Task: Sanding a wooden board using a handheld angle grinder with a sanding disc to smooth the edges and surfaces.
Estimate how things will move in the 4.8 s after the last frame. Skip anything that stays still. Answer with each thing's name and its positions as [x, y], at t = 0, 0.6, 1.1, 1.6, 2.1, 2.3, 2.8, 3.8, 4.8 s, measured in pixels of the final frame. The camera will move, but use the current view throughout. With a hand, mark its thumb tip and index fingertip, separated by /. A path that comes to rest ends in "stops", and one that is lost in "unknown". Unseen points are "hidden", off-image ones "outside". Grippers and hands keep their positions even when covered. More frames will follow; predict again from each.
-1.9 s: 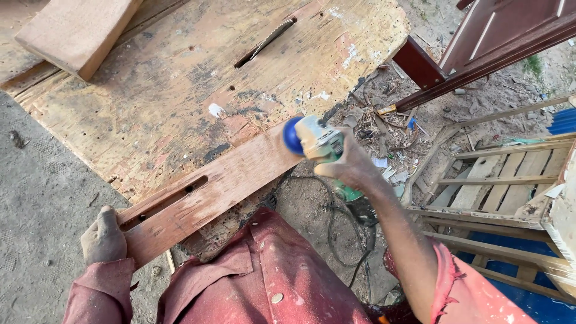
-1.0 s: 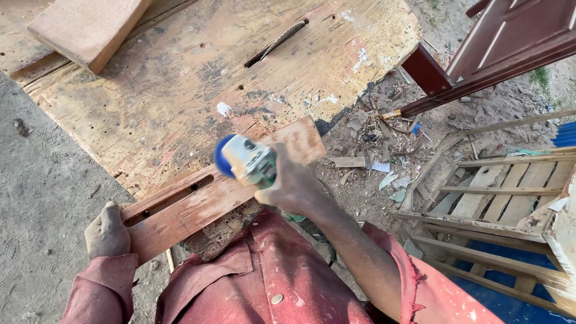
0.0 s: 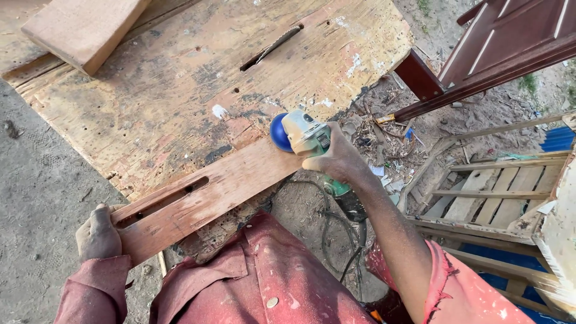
green angle grinder with blue sanding disc: [320, 155] [306, 161] [241, 183] [337, 169] [345, 157] [349, 182] [346, 144] [355, 178] [299, 195]
left hand: [102, 207]/[119, 217] [86, 211]/[118, 207] stops
right hand: [307, 166]/[320, 132] [291, 174]/[302, 133] [239, 199]/[242, 156] [325, 183]/[336, 144] [331, 169]/[343, 133] [337, 194]/[348, 158] [334, 152]/[345, 116] [343, 187]/[356, 153] [289, 212]/[296, 163]

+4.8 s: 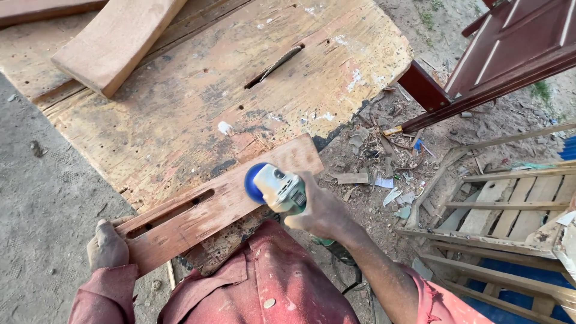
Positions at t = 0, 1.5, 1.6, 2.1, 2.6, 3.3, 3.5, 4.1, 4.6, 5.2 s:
green angle grinder with blue sanding disc: [298, 205] [324, 178] [298, 185] [344, 170] [345, 168] [353, 197] [301, 216] [310, 188] [309, 171] [300, 168]
right hand: [287, 222]/[294, 175] [310, 193]/[321, 152] [288, 205]/[295, 162] [333, 176]/[344, 144] [328, 179]/[357, 131] [337, 204]/[355, 170] [288, 233]/[304, 191] [294, 201]/[314, 163] [289, 181]/[307, 145] [281, 180]/[298, 140]

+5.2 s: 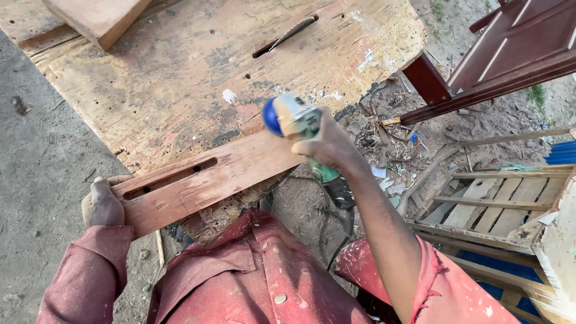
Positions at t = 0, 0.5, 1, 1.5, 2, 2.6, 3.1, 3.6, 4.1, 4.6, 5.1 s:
slotted wooden board: [222, 173] [223, 172] [222, 173] [222, 176] [265, 156] [251, 164] [251, 164] [282, 177] [297, 160] [263, 124] [262, 126]
green angle grinder with blue sanding disc: [311, 140] [337, 150] [346, 155] [326, 175] [319, 162] [257, 191] [263, 195] [337, 190] [440, 208] [425, 212] [415, 228]
left hand: [97, 181]/[128, 180] [97, 178]/[127, 178] [96, 180]/[125, 181] [99, 181]/[128, 179] [163, 162]/[173, 164] [278, 256]/[278, 221] [287, 257]/[307, 223] [252, 116]/[250, 92] [240, 155]/[224, 130] [234, 161]/[221, 154] [297, 135]/[260, 95]
right hand: [291, 150]/[309, 112] [320, 161]/[336, 128] [333, 165]/[344, 128] [310, 189]/[326, 152] [306, 174]/[318, 136] [256, 212]/[272, 172] [274, 209]/[295, 165] [318, 190]/[359, 161] [422, 204]/[436, 191] [409, 208]/[417, 197] [400, 224]/[422, 216]

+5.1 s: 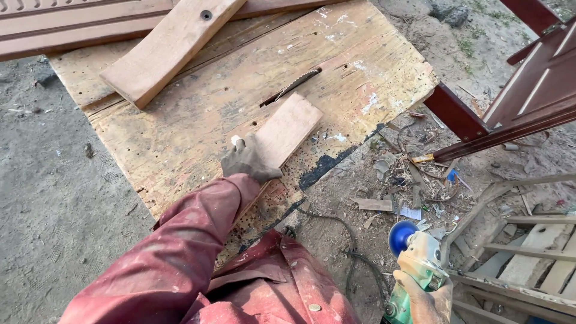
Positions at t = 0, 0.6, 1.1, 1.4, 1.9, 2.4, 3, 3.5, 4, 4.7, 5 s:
slotted wooden board: [256, 167] [136, 155] [190, 217] [188, 216] [192, 219] [198, 218] [192, 219] [195, 219] [208, 216] [202, 218] [199, 218]
green angle grinder with blue sanding disc: [416, 274] [394, 254] [298, 226] [247, 228] [280, 207] [278, 209] [282, 217] [223, 236] [214, 209] [224, 197] [263, 183]
left hand: [285, 175]/[253, 140] [132, 158]/[133, 160] [176, 238]/[190, 241] [99, 251]/[89, 258] [125, 231]/[113, 243] [130, 235]/[120, 250] [106, 244]/[106, 248] [102, 243]/[110, 249] [103, 244]/[119, 258] [98, 244]/[110, 263] [98, 244]/[111, 262]
right hand: [397, 270]/[425, 262] [373, 252]/[405, 234] [274, 242]/[312, 195] [229, 243]/[246, 195] [265, 220]/[285, 177] [263, 227]/[285, 182] [267, 234]/[289, 187] [216, 256]/[225, 207] [206, 229]/[216, 182] [214, 217]/[230, 166] [242, 194]/[276, 151]

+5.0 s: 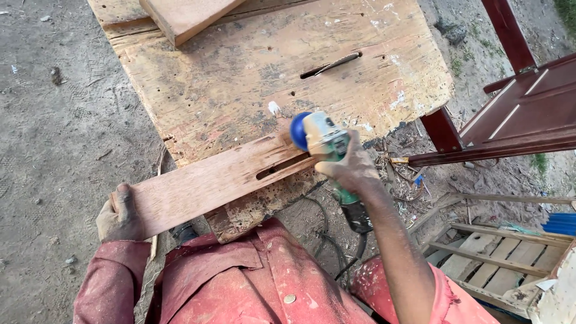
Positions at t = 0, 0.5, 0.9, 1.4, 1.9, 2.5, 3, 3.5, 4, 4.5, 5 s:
green angle grinder with blue sanding disc: [334, 159] [351, 165] [323, 186] [314, 193] [362, 189] [355, 189] [357, 186] [277, 204] [271, 201] [331, 176] [349, 185]
left hand: [123, 187]/[131, 208] [123, 188]/[132, 203] [123, 188]/[131, 197] [125, 186]/[132, 197] [123, 184]/[131, 195] [122, 178]/[130, 193] [120, 179]/[131, 199] [105, 182]/[126, 200] [101, 183]/[126, 197] [121, 174]/[126, 197] [120, 173]/[130, 188]
right hand: [319, 167]/[346, 130] [338, 176]/[357, 141] [316, 201]/[325, 159] [305, 209]/[321, 172] [347, 200]/[372, 166] [342, 198]/[364, 168] [345, 198]/[364, 163] [274, 219]/[285, 177] [272, 211]/[281, 169] [323, 189]/[340, 154] [337, 198]/[359, 161]

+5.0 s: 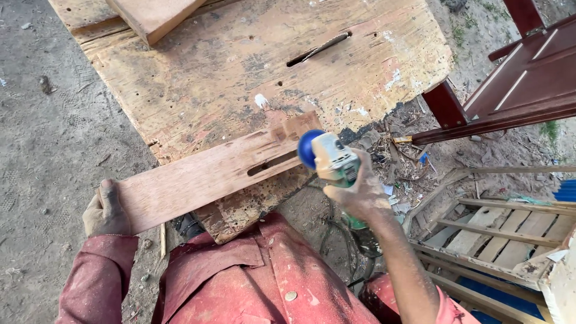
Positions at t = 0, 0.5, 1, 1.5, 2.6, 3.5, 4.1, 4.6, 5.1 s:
green angle grinder with blue sanding disc: [342, 176] [327, 171] [306, 159] [286, 158] [326, 146] [298, 167] [332, 151] [332, 153] [312, 167]
left hand: [107, 181]/[121, 195] [108, 177]/[121, 191] [107, 177]/[122, 191] [108, 179]/[121, 193] [109, 177]/[122, 196] [92, 180]/[117, 194] stops
right hand: [330, 192]/[352, 151] [318, 187]/[334, 144] [297, 175]/[307, 132] [280, 175]/[292, 122] [312, 158]/[330, 121] [288, 187]/[309, 137] [320, 166]/[343, 121] [322, 167]/[339, 125] [302, 184]/[317, 140]

